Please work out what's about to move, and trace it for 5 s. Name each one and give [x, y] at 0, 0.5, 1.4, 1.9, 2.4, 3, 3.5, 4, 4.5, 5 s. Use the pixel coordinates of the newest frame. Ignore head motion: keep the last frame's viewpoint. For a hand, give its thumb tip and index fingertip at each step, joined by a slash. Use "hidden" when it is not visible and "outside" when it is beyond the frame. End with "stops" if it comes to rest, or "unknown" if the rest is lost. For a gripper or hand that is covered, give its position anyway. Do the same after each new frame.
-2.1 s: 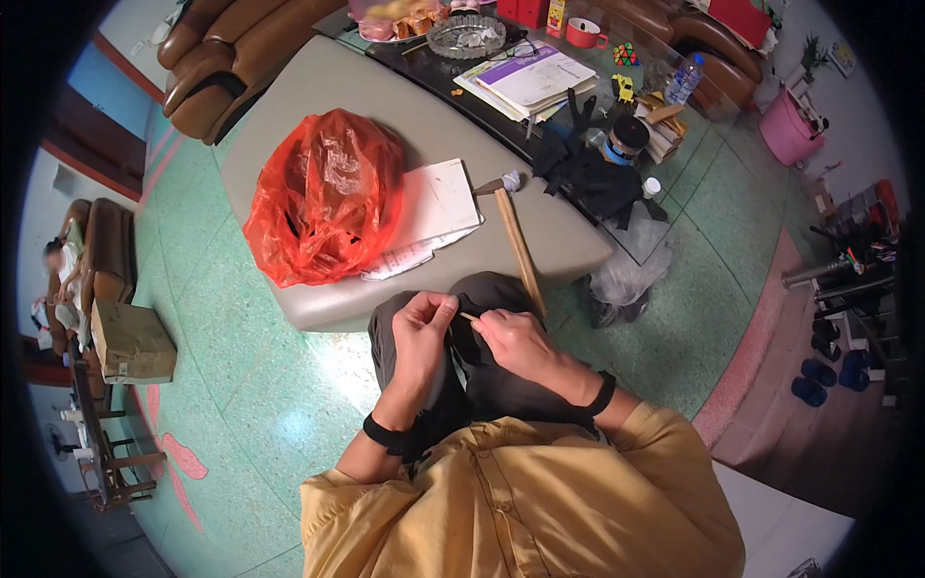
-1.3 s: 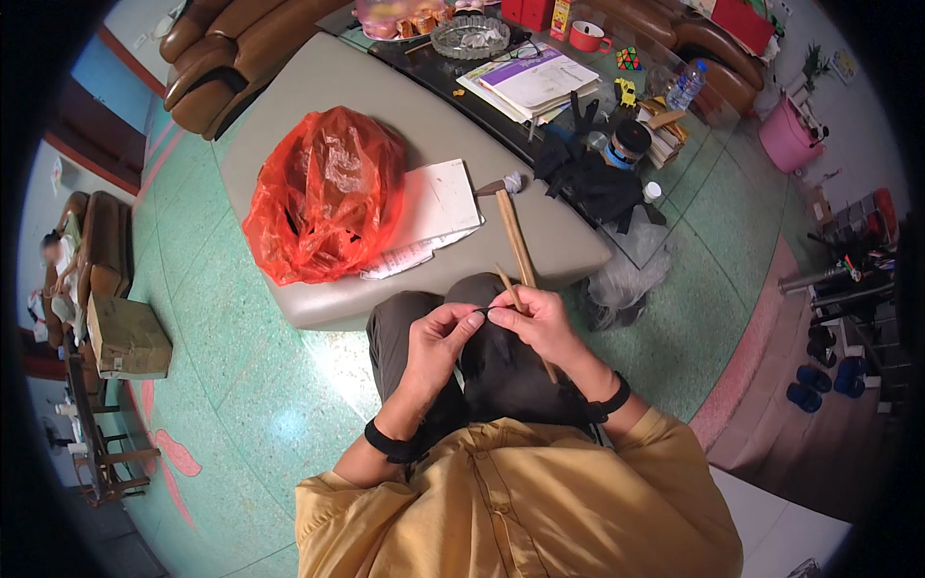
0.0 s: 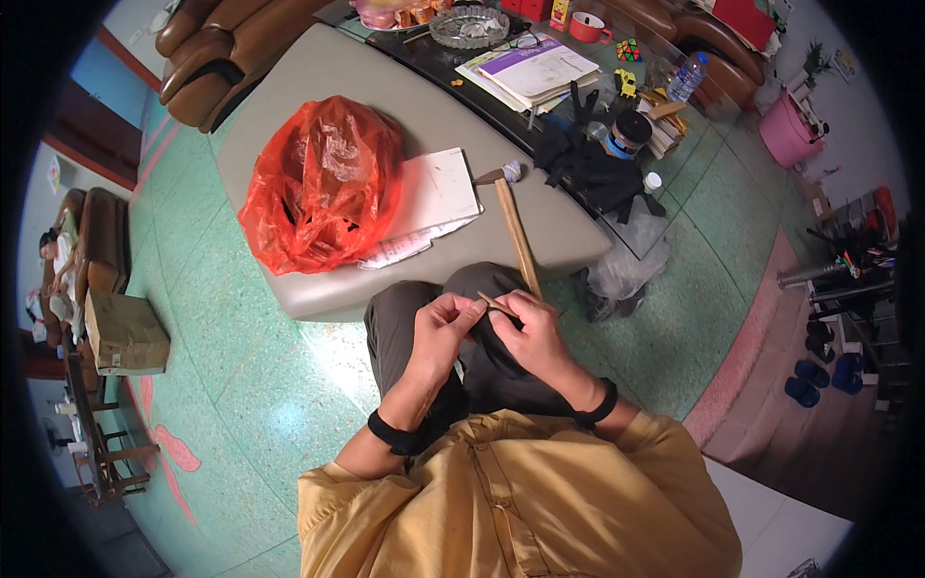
thin pointed wooden stick: [520, 318] [528, 314] [556, 318] hidden hidden [546, 330] [531, 329] [533, 327] [546, 317] [539, 327]
black fabric piece: [486, 321] [483, 323] [496, 327] [496, 327] [498, 333] [495, 340] [494, 343] [493, 346] [492, 319] [491, 324]
left hand: [479, 304]/[480, 311] [471, 302]/[471, 310] [464, 340]/[465, 334] [463, 336]/[468, 326] [475, 331]/[479, 323] [482, 333]/[486, 330] [491, 336]/[485, 340] [482, 337]/[476, 338] [484, 320]/[478, 315] [489, 322]/[485, 307]
right hand: [498, 314]/[500, 307] [506, 316]/[506, 308] [521, 323]/[526, 303] [523, 322]/[534, 317] [524, 325]/[534, 326] [513, 334]/[520, 334] [504, 334]/[516, 338] [506, 342]/[506, 341] [514, 317]/[521, 321] [504, 312]/[506, 314]

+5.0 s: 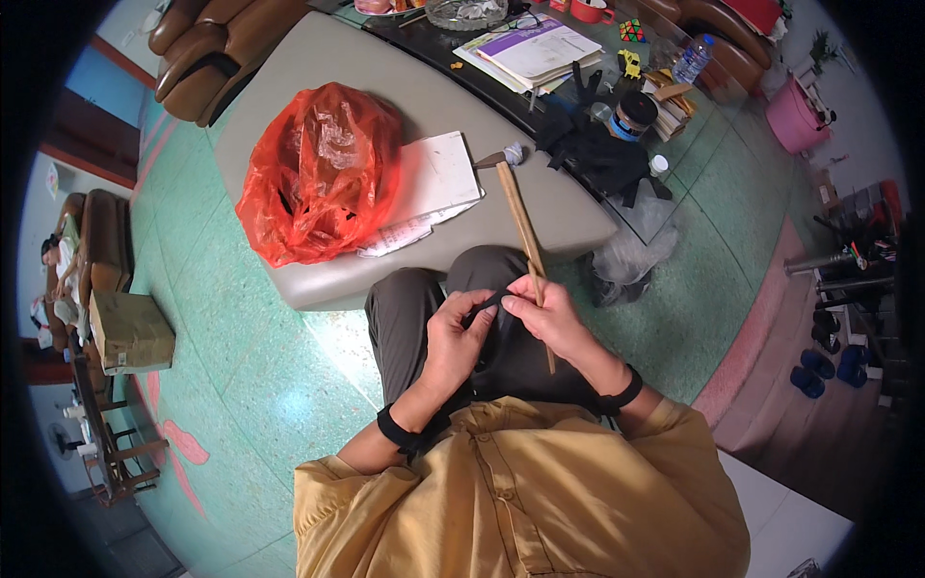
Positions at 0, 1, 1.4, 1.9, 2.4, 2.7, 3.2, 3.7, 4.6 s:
left hand: [492, 311]/[488, 295] [474, 319]/[483, 302] [495, 318]/[492, 305] [489, 322]/[485, 309] [488, 322]/[480, 317] [485, 327]/[485, 312] [476, 327]/[473, 316] [473, 335]/[471, 315] [470, 321]/[460, 300]
right hand: [507, 300]/[510, 302] [520, 288]/[521, 299] [519, 302]/[512, 302] [511, 306]/[508, 302] [512, 304]/[514, 299] [509, 312]/[508, 302] [506, 316]/[504, 306] [503, 318]/[502, 308] [503, 326]/[502, 316]

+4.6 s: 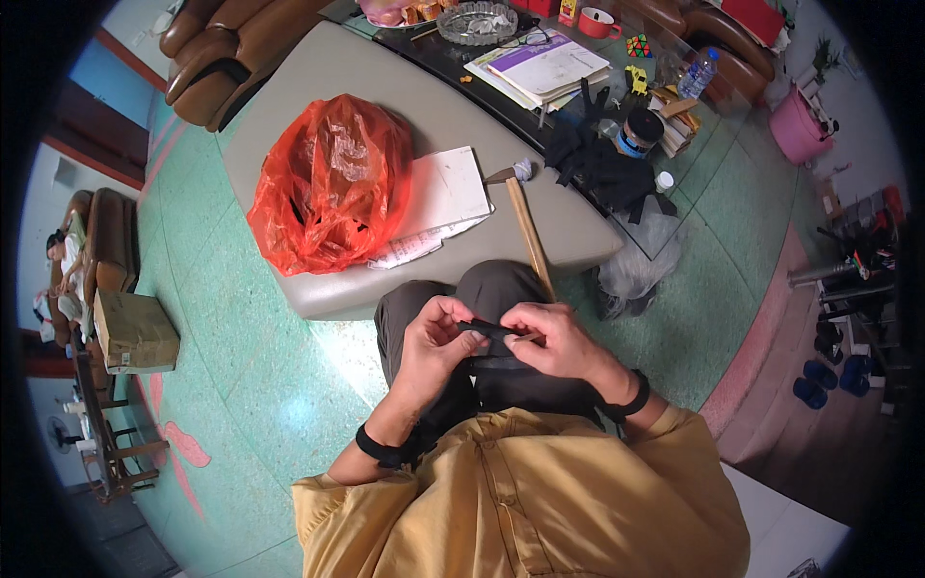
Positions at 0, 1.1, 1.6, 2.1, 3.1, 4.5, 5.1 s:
thin pointed wooden stick: [538, 332] [517, 344] [523, 359] [524, 369] [535, 309] [531, 312] [550, 305]
left hand: [479, 333]/[470, 313] [478, 325]/[474, 307] [480, 335]/[472, 322] [480, 339]/[477, 331] [468, 356]/[472, 350] [483, 322]/[473, 330] [487, 337]/[481, 346]
right hand: [512, 339]/[511, 330] [499, 341]/[502, 333] [502, 342]/[508, 336] [503, 351]/[506, 338] [518, 333]/[522, 330] [501, 314]/[512, 316] [518, 304]/[509, 299]

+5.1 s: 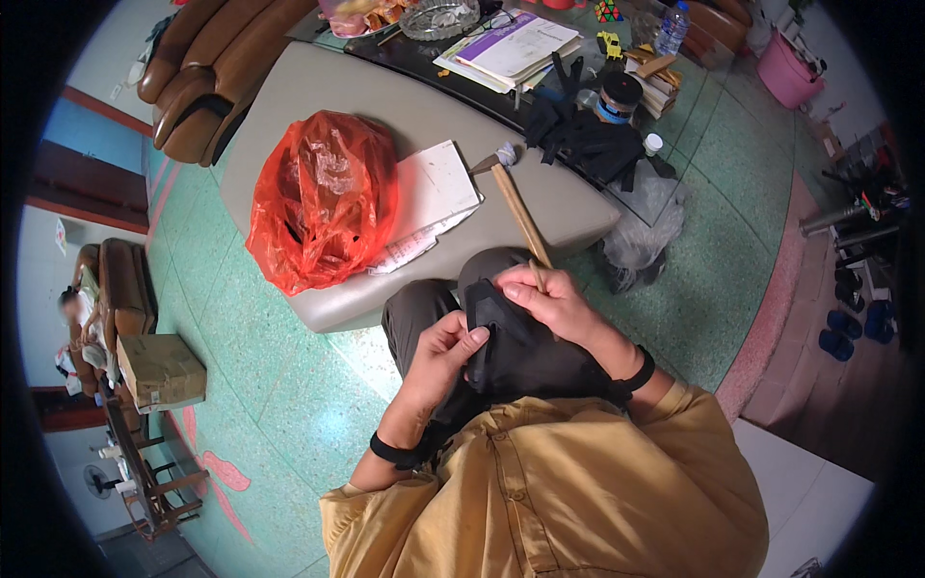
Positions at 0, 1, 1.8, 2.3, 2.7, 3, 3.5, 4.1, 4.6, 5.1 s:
thin pointed wooden stick: [542, 289] [535, 318] [524, 299] [534, 303] [535, 306] [534, 308] [535, 305] [543, 327] stops
black fabric piece: [487, 314] [466, 321] [469, 299] [484, 300] [486, 302] [487, 304] [484, 313] [481, 313] [470, 314] [465, 311]
left hand: [483, 329]/[478, 338] [461, 315]/[465, 311] [472, 315]/[472, 310] [482, 318]/[478, 323] [481, 316]/[475, 323] [482, 316]/[475, 325] [493, 327]/[490, 317] [485, 325]/[492, 325] [468, 315]/[476, 315] [466, 314]/[471, 315]
right hand: [508, 292]/[500, 288] [507, 323]/[482, 306] [490, 315]/[489, 308] [496, 308]/[505, 308] [499, 310]/[509, 313] [500, 311]/[511, 315] [498, 315]/[501, 306] [507, 328]/[508, 335] [515, 332]/[516, 345] [508, 331]/[509, 343]

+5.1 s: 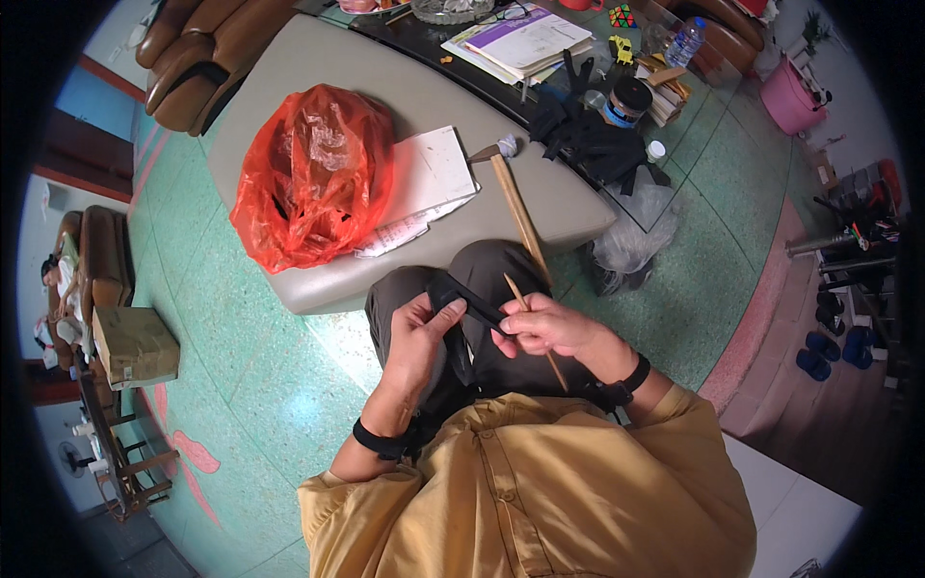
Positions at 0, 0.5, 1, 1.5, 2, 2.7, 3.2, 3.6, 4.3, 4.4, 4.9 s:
thin pointed wooden stick: [536, 329] [537, 323] [534, 326] [525, 324] [538, 332] [539, 339] [528, 311] [534, 308] [532, 319] stops
black fabric piece: [460, 301] [464, 309] [460, 316] [461, 322] [455, 304] [462, 308] [475, 294] [484, 300] [488, 298] [489, 299] [501, 303]
left hand: [461, 304]/[465, 305] [474, 316]/[478, 317] [472, 323]/[477, 316] [474, 316]/[475, 319] [465, 309]/[469, 312] [478, 312]/[482, 318] [457, 290]/[480, 306] [479, 316]/[488, 325] [485, 322]/[474, 309] [485, 318]/[477, 313] [489, 320]/[484, 320]
right hand: [502, 324]/[502, 337] [499, 324]/[501, 335] [498, 331]/[504, 336] [491, 333]/[501, 336] [499, 322]/[502, 334] [499, 335]/[510, 347] [498, 319]/[506, 335] [492, 303]/[506, 311] [499, 297]/[521, 312] [496, 299]/[520, 315] [489, 300]/[507, 314]

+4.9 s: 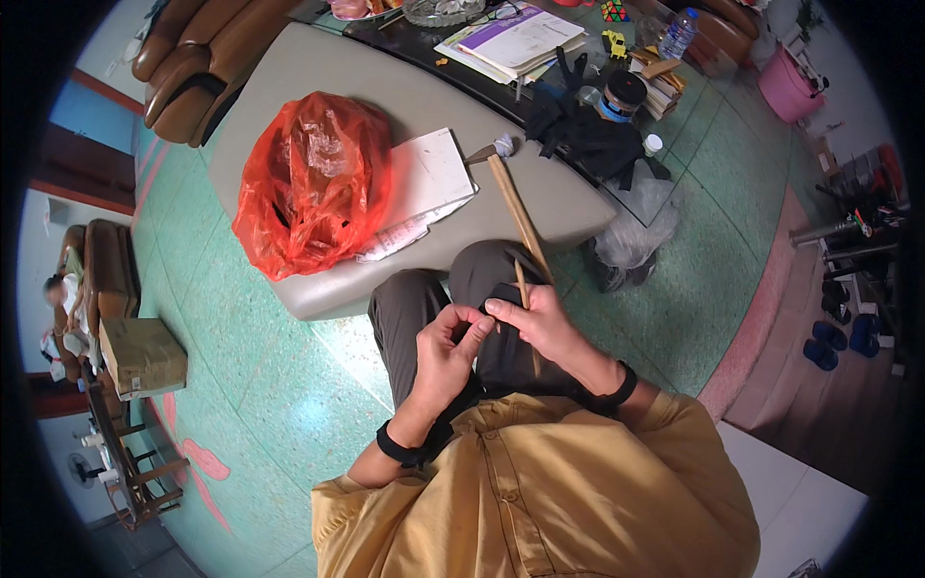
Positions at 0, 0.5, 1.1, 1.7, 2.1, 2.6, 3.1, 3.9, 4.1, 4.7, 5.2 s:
thin pointed wooden stick: [528, 315] [533, 312] [536, 316] [538, 311] [532, 316] [535, 314] [541, 296] [519, 329] [513, 327] [510, 325] [527, 307]
black fabric piece: [500, 303] [501, 302] [506, 303] [510, 298] [506, 302] [515, 296] [485, 296] [464, 272] [458, 277] [455, 265] [456, 277]
left hand: [489, 321]/[484, 321] [488, 317]/[484, 318] [486, 319]/[477, 324] [481, 316]/[476, 316] [486, 313]/[478, 314] [483, 313]/[475, 316] [480, 314]/[475, 326] [464, 292]/[466, 301] [456, 289]/[456, 306] [461, 285]/[457, 303] [457, 282]/[460, 292]
right hand: [488, 301]/[507, 315] [494, 309]/[509, 317] [509, 289]/[517, 304] [507, 297]/[509, 307] [501, 300]/[503, 312] [509, 293]/[513, 302] [504, 274]/[508, 275] [484, 316]/[487, 314] [477, 314]/[486, 314] [476, 304]/[476, 312] [488, 286]/[488, 298]

